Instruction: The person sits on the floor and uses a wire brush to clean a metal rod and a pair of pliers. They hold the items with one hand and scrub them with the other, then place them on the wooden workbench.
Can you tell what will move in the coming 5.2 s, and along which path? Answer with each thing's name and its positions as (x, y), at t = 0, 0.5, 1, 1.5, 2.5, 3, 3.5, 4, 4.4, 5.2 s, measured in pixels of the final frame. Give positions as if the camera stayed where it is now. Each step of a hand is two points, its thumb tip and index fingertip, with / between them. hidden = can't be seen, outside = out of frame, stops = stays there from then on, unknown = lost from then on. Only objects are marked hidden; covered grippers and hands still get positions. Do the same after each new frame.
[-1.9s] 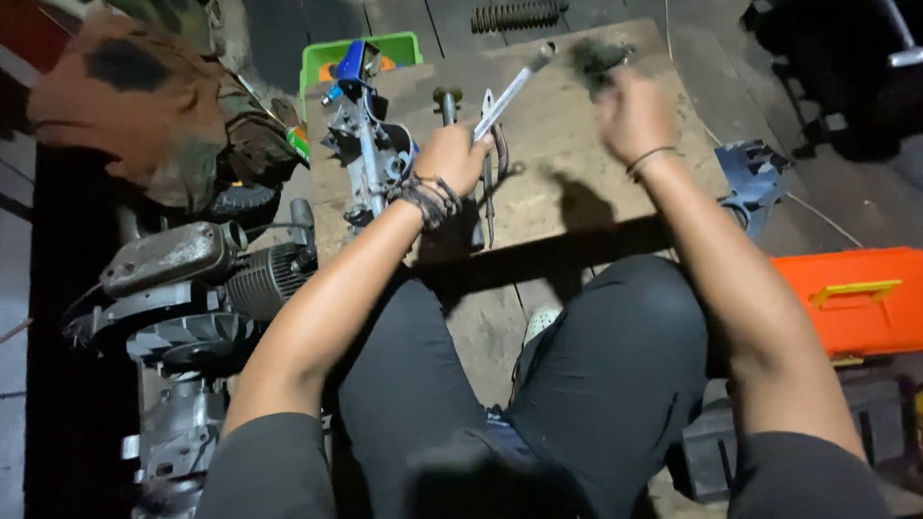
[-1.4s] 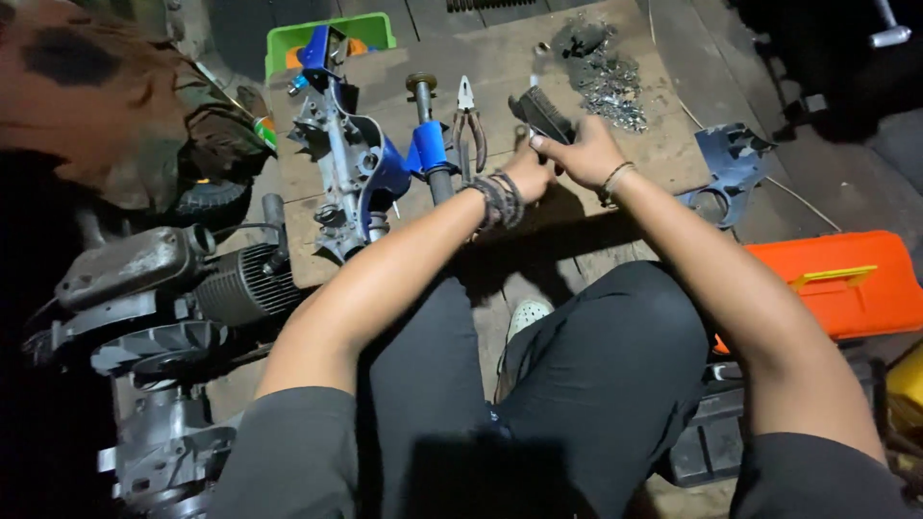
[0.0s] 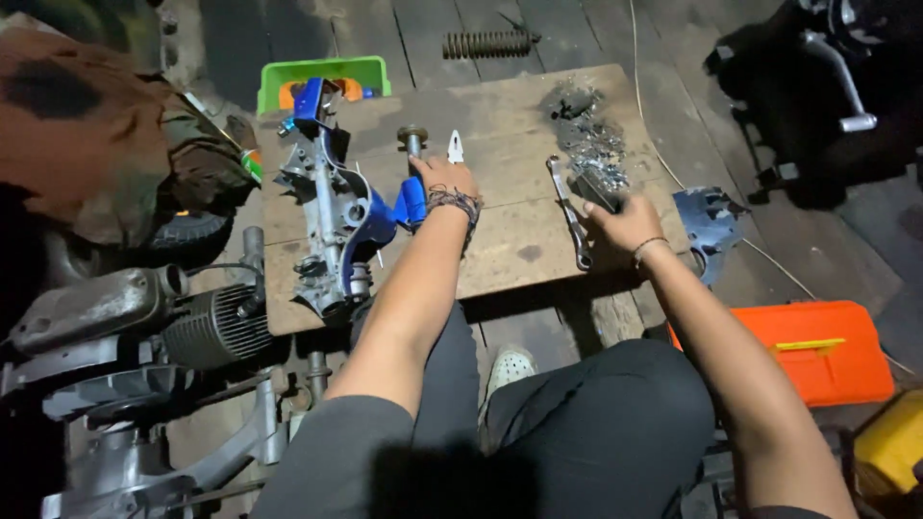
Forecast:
black wire brush: (594, 192) (574, 152) (581, 137) (544, 149) (548, 138) (600, 126) (569, 114) (585, 124) (604, 110) (544, 158)
pliers with brown handles: (456, 153) (485, 155) (492, 150) (477, 174) (478, 183) (478, 198) (500, 196) (499, 192) (481, 177) (483, 183)
left hand: (463, 172)/(453, 173) (499, 173)/(476, 171) (482, 147)/(478, 148) (461, 166)/(469, 158) (464, 209)/(467, 177) (459, 204)/(457, 201) (504, 223)/(471, 157) (485, 202)/(483, 204) (465, 192)/(459, 201) (470, 201)/(461, 200)
right hand: (585, 209)/(601, 209) (565, 170)/(582, 178) (587, 162)/(589, 144) (557, 167)/(556, 145) (560, 156)/(572, 142) (600, 150)/(617, 142) (549, 157)/(564, 122) (574, 158)/(591, 130) (618, 128)/(629, 133) (560, 182)/(551, 144)

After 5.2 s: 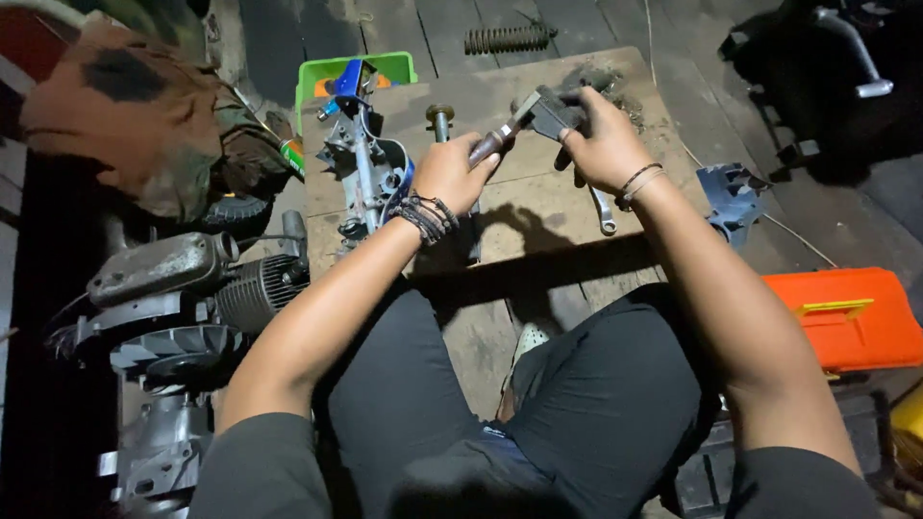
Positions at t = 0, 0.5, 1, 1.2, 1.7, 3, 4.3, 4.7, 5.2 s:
black wire brush: (557, 115) (596, 101) (587, 85) (553, 117) (590, 74) (551, 88) (567, 95) (566, 83) (580, 103)
pliers with brown handles: (502, 134) (497, 148) (508, 154) (508, 130) (492, 118) (488, 104) (481, 107) (503, 133) (490, 123)
left hand: (489, 159)/(481, 160) (480, 168)/(481, 161) (496, 172)/(489, 154) (481, 149)/(480, 145) (469, 134)/(463, 138) (478, 132)/(462, 124) (448, 125)/(451, 119) (471, 144)/(469, 143) (469, 132)/(460, 137)
right hand: (572, 137)/(562, 102) (606, 129)/(602, 91) (612, 104)/(615, 73) (576, 131)/(567, 102) (621, 99)/(612, 63) (580, 105)/(569, 79) (601, 105)/(595, 89) (599, 107)/(594, 92) (604, 121)/(599, 101)

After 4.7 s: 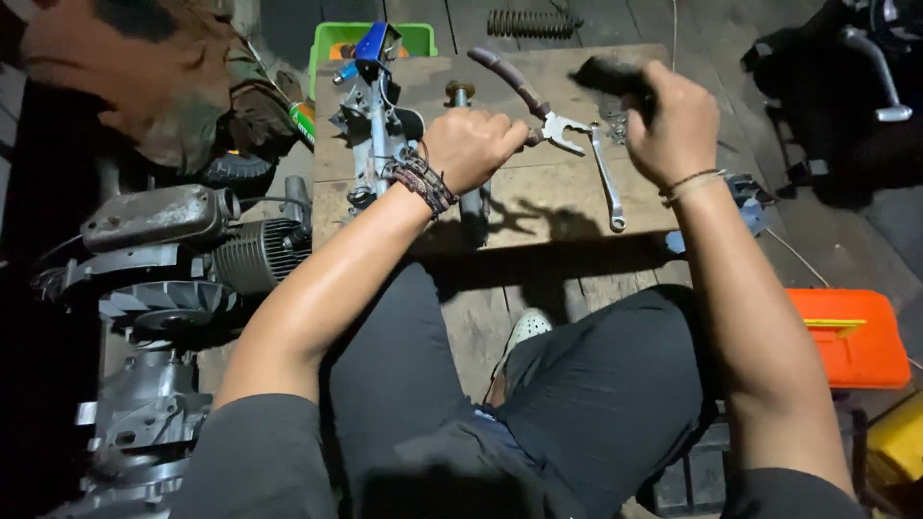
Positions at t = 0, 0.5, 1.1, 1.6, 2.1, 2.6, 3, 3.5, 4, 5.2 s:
black wire brush: (613, 79) (620, 102) (586, 98) (576, 91) (566, 108) (549, 135) (618, 67) (579, 92) (590, 68) (554, 162)
pliers with brown handles: (542, 123) (529, 110) (512, 116) (531, 121) (530, 92) (526, 76) (518, 66) (532, 87) (518, 123) (470, 86)
left hand: (508, 130)/(506, 129) (505, 118)/(496, 122) (508, 129)/(496, 119) (518, 120)/(515, 137) (507, 91)/(515, 107) (502, 87)/(507, 101) (498, 91)/(491, 106) (508, 102)/(515, 123) (506, 130)/(522, 100) (453, 62)/(481, 90)
right hand: (644, 108)/(641, 91) (642, 124)/(640, 102) (607, 117)/(602, 88) (601, 108)/(598, 83) (587, 119)/(577, 100) (587, 131)/(570, 118) (614, 99)/(622, 71) (556, 135)/(586, 85) (603, 94)/(606, 69) (557, 166)/(533, 144)

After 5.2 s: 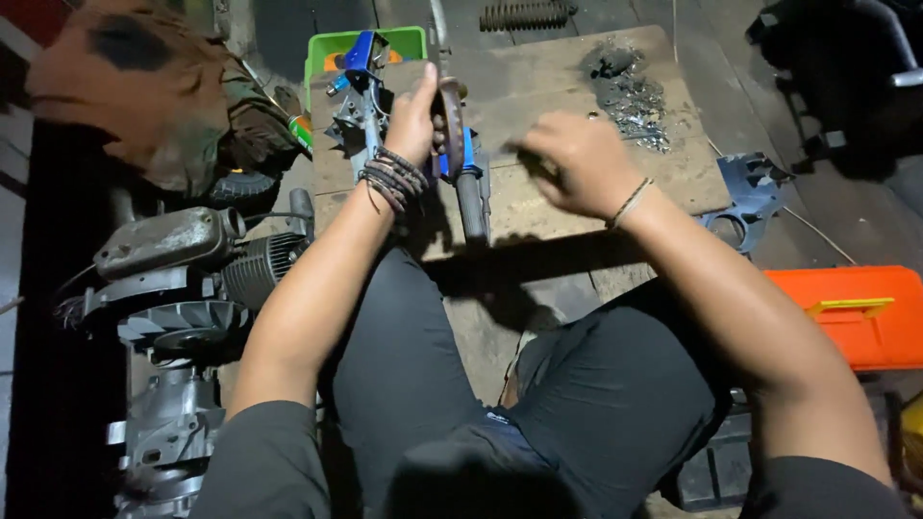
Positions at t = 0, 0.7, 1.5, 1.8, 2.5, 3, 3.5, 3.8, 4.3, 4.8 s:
black wire brush: (534, 159) (492, 180) (522, 104) (534, 98) (560, 79) (526, 108) (506, 128) (546, 91) (512, 110) (514, 110)
pliers with brown handles: (447, 89) (431, 76) (490, 114) (486, 112) (494, 116) (488, 121) (483, 116) (467, 99) (449, 86) (462, 72)
left hand: (427, 67)/(460, 92) (403, 60)/(443, 93) (473, 118)/(489, 91) (472, 94)/(492, 124) (479, 100)/(483, 151) (474, 101)/(484, 137) (470, 98)/(496, 122) (448, 77)/(473, 108) (428, 68)/(464, 99) (459, 70)/(471, 91)
right hand: (538, 162)/(511, 143) (509, 186)/(487, 173) (550, 114)/(534, 93) (556, 103)/(542, 85) (587, 88)/(584, 76) (549, 118)/(540, 104) (533, 124)/(526, 111) (569, 103)/(565, 89) (543, 117)/(535, 102) (553, 114)/(545, 104)

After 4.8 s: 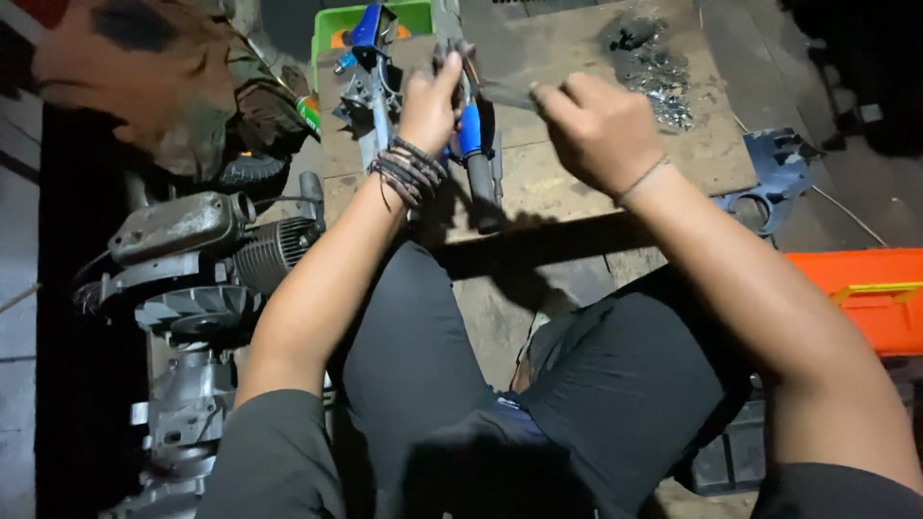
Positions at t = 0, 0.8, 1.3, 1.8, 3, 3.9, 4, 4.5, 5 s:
black wire brush: (512, 97) (503, 145) (546, 120) (540, 114) (621, 40) (616, 35) (622, 42) (583, 82) (580, 109)
pliers with brown handles: (459, 58) (490, 93) (494, 89) (497, 114) (519, 124) (525, 128) (532, 134) (535, 132) (524, 135)
left hand: (455, 57)/(469, 78) (469, 108)/(475, 64) (465, 75)/(471, 63) (490, 88)/(478, 96) (499, 113)/(489, 120) (519, 126)/(504, 140) (526, 140)/(502, 140) (521, 142)/(528, 145) (517, 141)/(492, 122)
right hand: (553, 99)/(544, 89) (537, 137)/(550, 143) (560, 131)/(550, 111) (566, 105)/(557, 99) (628, 67)/(625, 57) (623, 56)/(639, 52) (634, 60)/(649, 69) (572, 99)/(572, 100) (592, 116)/(611, 103)

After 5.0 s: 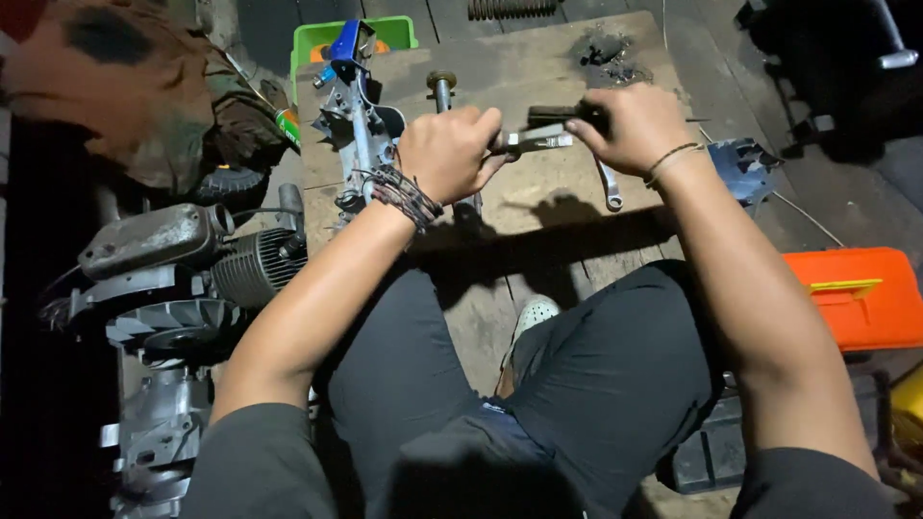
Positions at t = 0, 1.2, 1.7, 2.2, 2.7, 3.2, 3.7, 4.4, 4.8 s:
black wire brush: (565, 117) (553, 132) (552, 94) (669, 45) (612, 60) (537, 99) (626, 33) (540, 97) (589, 70)
pliers with brown handles: (512, 141) (514, 154) (526, 167) (568, 110) (527, 101) (508, 83) (491, 91) (470, 88) (491, 102)
left hand: (505, 147)/(481, 128) (502, 135)/(482, 148) (518, 153)/(501, 158) (518, 127)/(489, 45) (521, 122)/(495, 136) (479, 116)/(483, 96) (470, 122)/(471, 106) (459, 95)/(470, 111) (475, 105)/(485, 121)
right hand: (577, 124)/(595, 112) (561, 144)/(575, 137) (527, 137)/(546, 143) (606, 76)/(620, 69) (565, 88)/(583, 72) (564, 131)/(555, 78) (650, 80)/(645, 26) (564, 110)/(561, 86) (602, 88)/(601, 53)

